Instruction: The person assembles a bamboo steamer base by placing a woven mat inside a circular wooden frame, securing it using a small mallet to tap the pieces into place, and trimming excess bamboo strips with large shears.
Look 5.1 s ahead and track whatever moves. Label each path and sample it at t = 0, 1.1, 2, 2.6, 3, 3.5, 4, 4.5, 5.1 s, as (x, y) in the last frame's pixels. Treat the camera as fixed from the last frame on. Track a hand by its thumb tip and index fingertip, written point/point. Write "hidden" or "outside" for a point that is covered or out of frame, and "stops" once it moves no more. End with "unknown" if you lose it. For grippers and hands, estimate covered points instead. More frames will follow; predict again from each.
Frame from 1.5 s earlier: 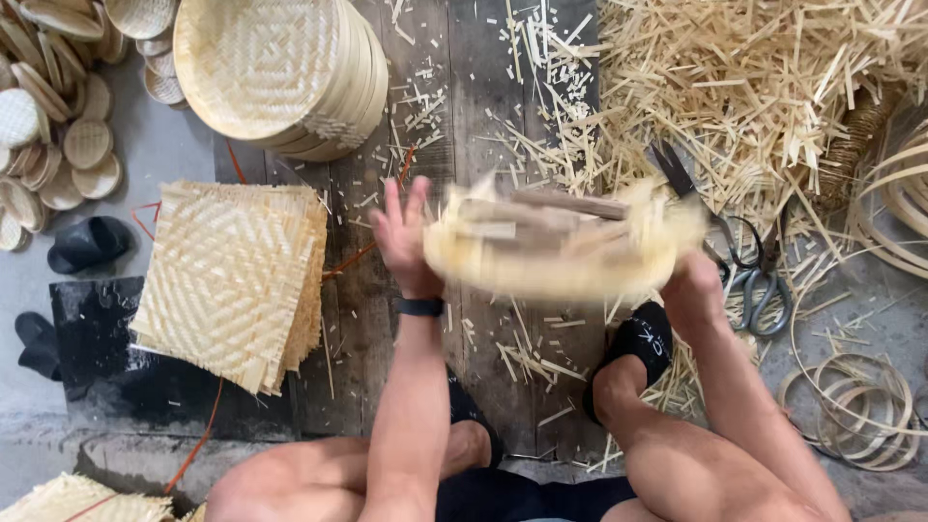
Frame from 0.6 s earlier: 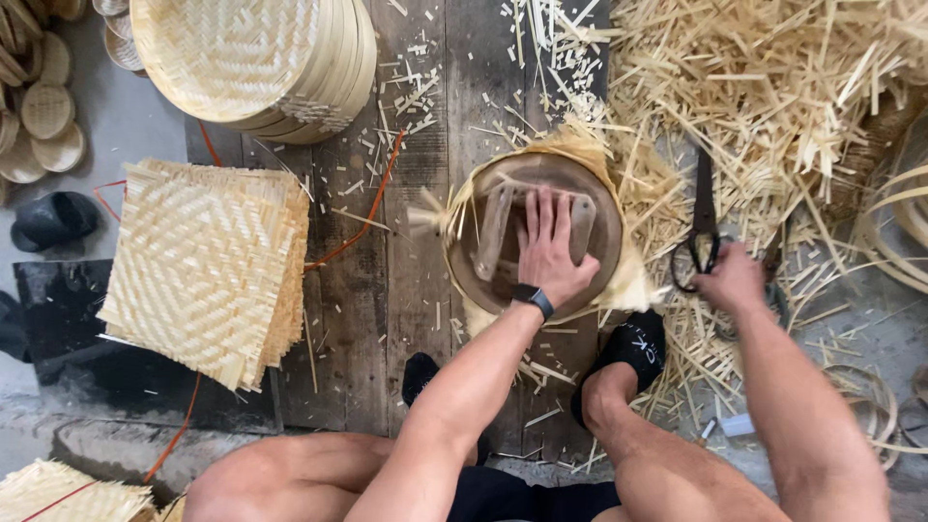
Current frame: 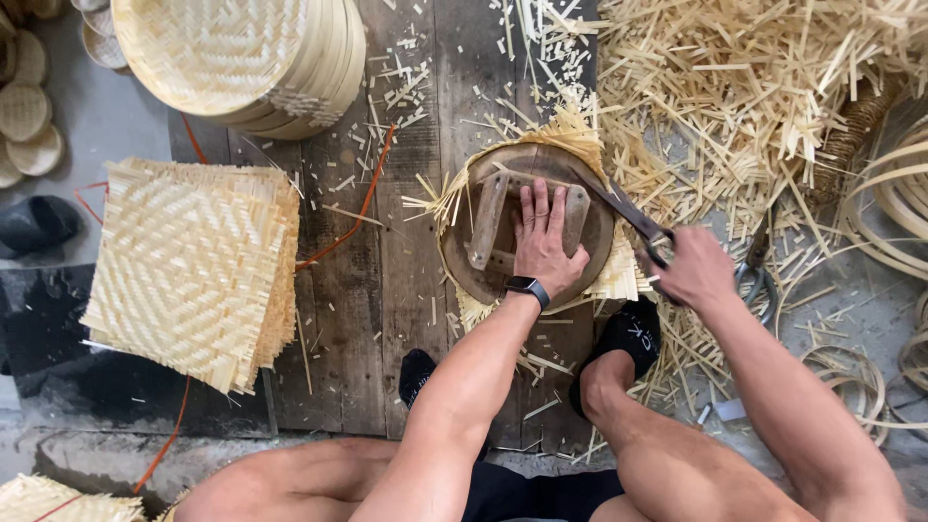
round wooden form with woven bamboo mat and hoop: (528, 228) (529, 242) (525, 247) (521, 248) stops
large black shears: (642, 226) (652, 215) (621, 207) (607, 198) (596, 200) (613, 215) (611, 202) (611, 205) (594, 194)
left hand: (581, 248)/(558, 185) (546, 301)/(580, 240) (578, 274)/(540, 222) (553, 301)/(541, 239) (532, 317)/(542, 253) (567, 256)/(509, 204) (552, 277)/(529, 207) (544, 295)/(546, 224) (518, 307)/(552, 246)
right hand: (645, 253)/(682, 252) (663, 229)/(685, 225) (630, 234)/(666, 220) (624, 223)/(649, 215) (627, 230)/(653, 217) (644, 238)/(661, 224) (619, 232)/(656, 226) (637, 221)/(649, 217) (626, 203)/(633, 204)

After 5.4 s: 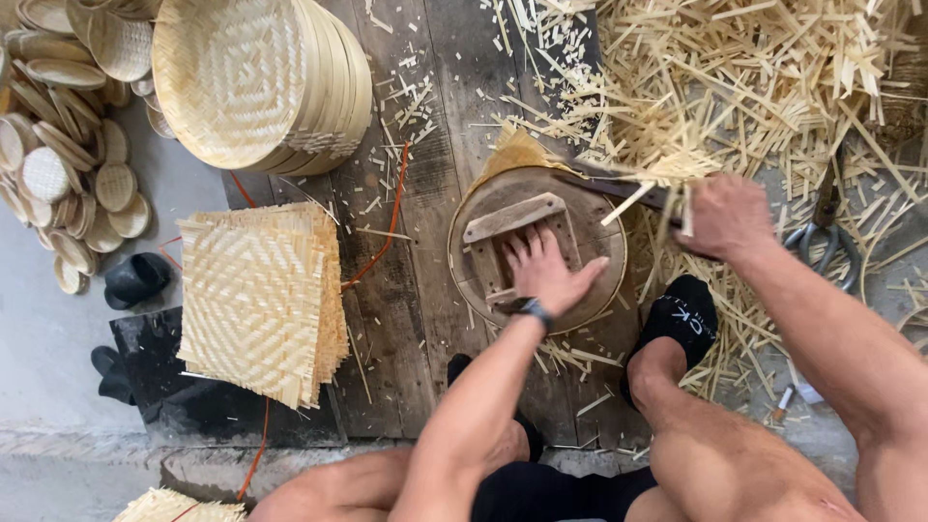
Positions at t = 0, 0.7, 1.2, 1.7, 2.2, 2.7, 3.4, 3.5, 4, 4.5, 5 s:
round wooden form with woven bamboo mat and hoop: (536, 249) (540, 254) (545, 262) (545, 264) (541, 260) (542, 263) (534, 272) (534, 272) (565, 269) (565, 254) (576, 218)
large black shears: (648, 196) (615, 198) (626, 198) (623, 197) (613, 194) (731, 138) (762, 97) (734, 160) (824, 178) stops
left hand: (592, 265)/(537, 230) (579, 293)/(550, 231) (564, 316)/(565, 252) (539, 326)/(570, 266) (519, 327)/(569, 274) (531, 318)/(569, 282) (555, 300)/(548, 294) (547, 259)/(535, 260) (599, 178)/(590, 173) (590, 157)/(582, 146) (506, 170)/(500, 170)
right hand: (673, 209)/(705, 211) (652, 194)/(678, 192) (669, 198)/(683, 190) (662, 205)/(679, 195) (654, 215)/(678, 190) (736, 180)/(778, 186) (743, 143)/(774, 156) (718, 190)/(740, 199) (639, 239)/(641, 240) (644, 229)/(652, 233) (659, 226)/(664, 227)

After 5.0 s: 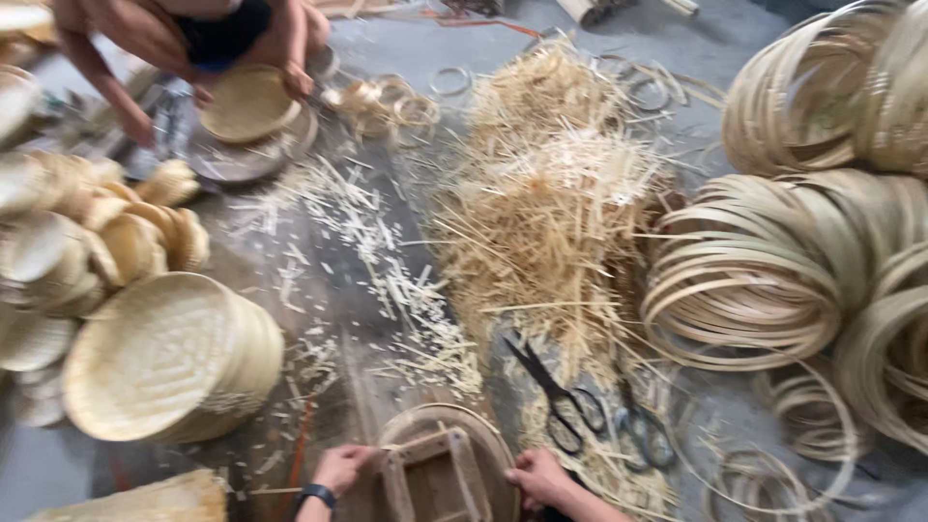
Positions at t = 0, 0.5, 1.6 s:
round wooden form with woven bamboo mat and hoop: (441, 479) (437, 479) (433, 457)
left hand: (377, 447)/(372, 448) (378, 450)/(374, 451) (432, 518)/(429, 518)
right hand: (508, 476)/(513, 477) (505, 462)/(509, 463) (500, 453)/(504, 451)

